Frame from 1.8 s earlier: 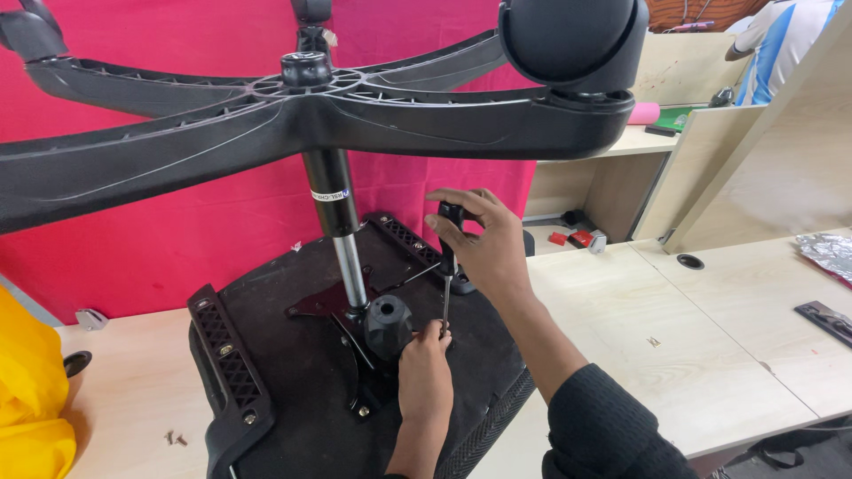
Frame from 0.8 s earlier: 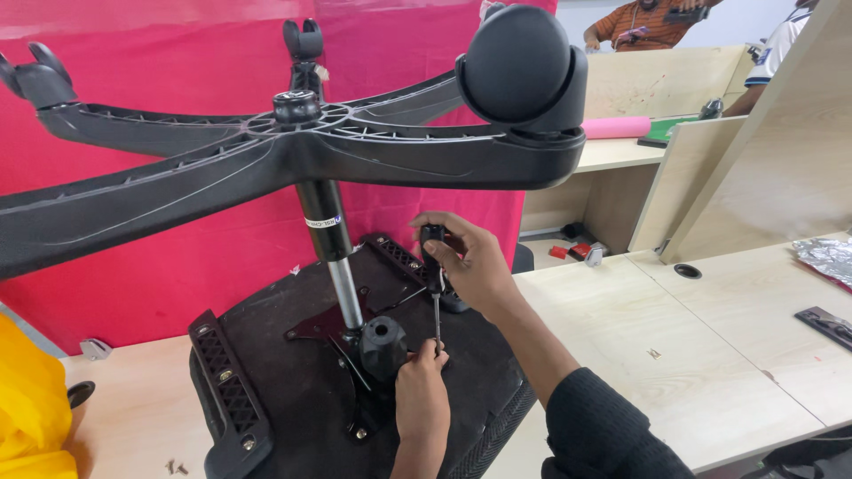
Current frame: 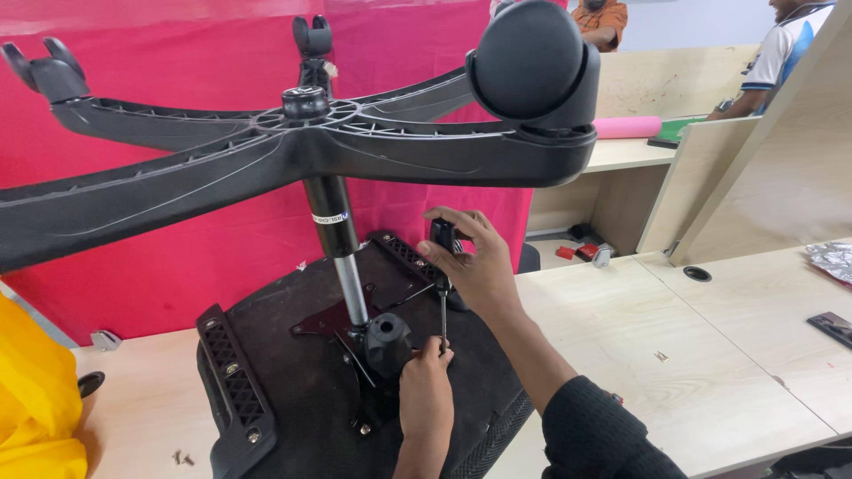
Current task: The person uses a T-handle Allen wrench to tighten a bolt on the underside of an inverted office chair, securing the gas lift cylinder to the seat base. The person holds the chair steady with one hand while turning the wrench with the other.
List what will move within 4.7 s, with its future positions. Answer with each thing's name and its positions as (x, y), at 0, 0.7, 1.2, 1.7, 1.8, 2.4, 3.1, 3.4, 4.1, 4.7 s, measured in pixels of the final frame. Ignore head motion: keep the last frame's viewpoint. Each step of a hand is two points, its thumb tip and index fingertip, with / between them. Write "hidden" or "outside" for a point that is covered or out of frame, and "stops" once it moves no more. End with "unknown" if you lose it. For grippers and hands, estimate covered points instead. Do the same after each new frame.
right hand: (419, 249)/(426, 215) (423, 244)/(426, 213) (422, 244)/(435, 215) (429, 238)/(421, 210) (420, 250)/(426, 211) (424, 240)/(427, 202) (424, 249)/(433, 210) (418, 253)/(402, 225) (421, 244)/(417, 216) (429, 242)/(432, 213)

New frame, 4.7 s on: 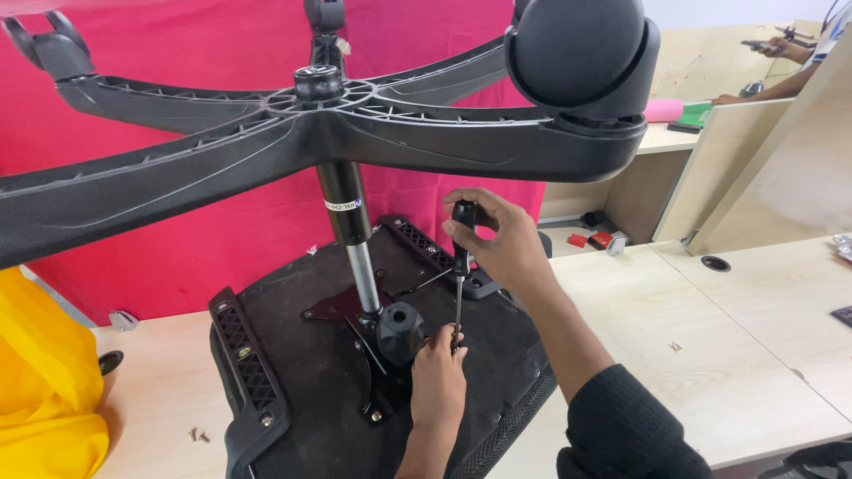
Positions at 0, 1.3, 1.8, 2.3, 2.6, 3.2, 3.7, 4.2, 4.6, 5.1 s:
right hand: (444, 229)/(446, 200) (426, 240)/(433, 205) (440, 235)/(446, 208) (445, 230)/(446, 201) (452, 234)/(463, 189) (441, 239)/(444, 201) (437, 234)/(442, 200) (421, 245)/(432, 211) (429, 233)/(427, 200) (433, 235)/(437, 198)

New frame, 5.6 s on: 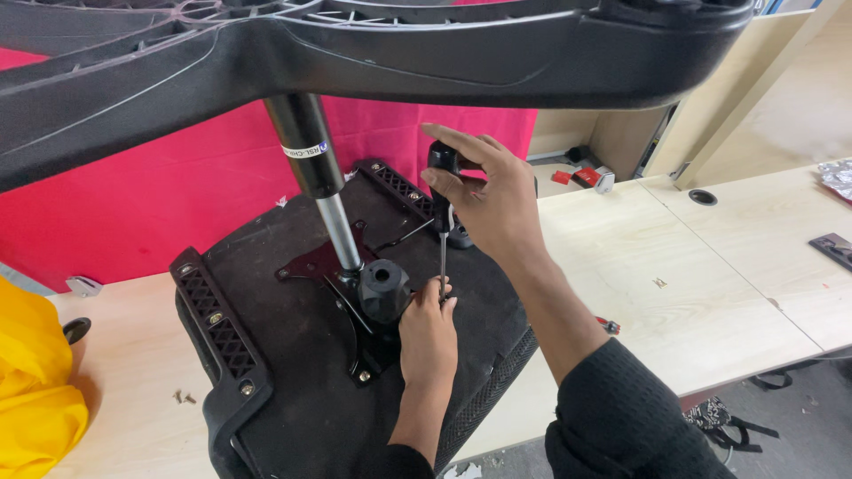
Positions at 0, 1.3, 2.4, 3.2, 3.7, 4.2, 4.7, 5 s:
right hand: (423, 177)/(428, 126) (427, 170)/(428, 146) (431, 174)/(436, 136) (420, 179)/(415, 151) (439, 176)/(431, 140) (433, 171)/(440, 127) (414, 192)/(414, 144) (416, 179)/(406, 145)

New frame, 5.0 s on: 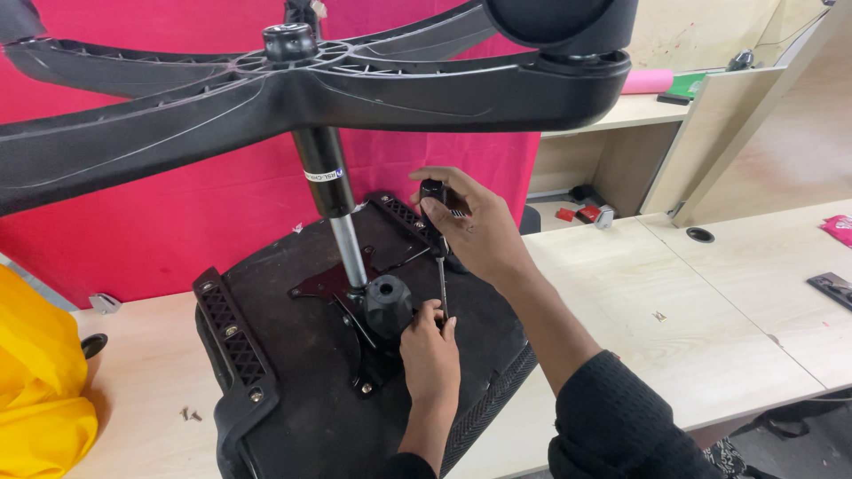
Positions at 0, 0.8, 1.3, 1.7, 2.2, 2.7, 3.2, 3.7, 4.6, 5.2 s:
right hand: (421, 203)/(413, 174) (413, 213)/(420, 167) (434, 213)/(433, 170) (439, 213)/(429, 178) (431, 201)/(422, 167) (419, 209)/(412, 173) (417, 214)/(401, 176) (434, 213)/(422, 182) (419, 219)/(423, 180) (422, 217)/(428, 177)

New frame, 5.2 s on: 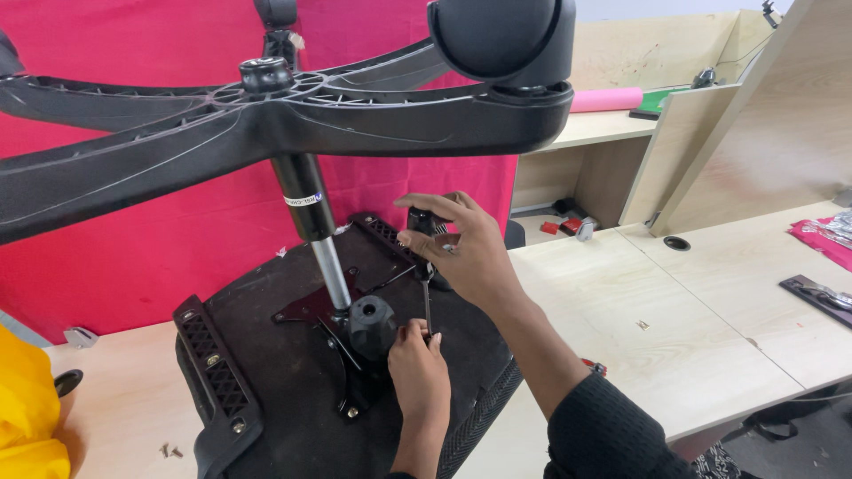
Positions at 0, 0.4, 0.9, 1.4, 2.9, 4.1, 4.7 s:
right hand: (399, 240)/(403, 201) (403, 234)/(407, 193) (407, 238)/(390, 207) (402, 234)/(387, 197) (399, 238)/(382, 199) (415, 231)/(410, 194) (406, 225)/(403, 186)

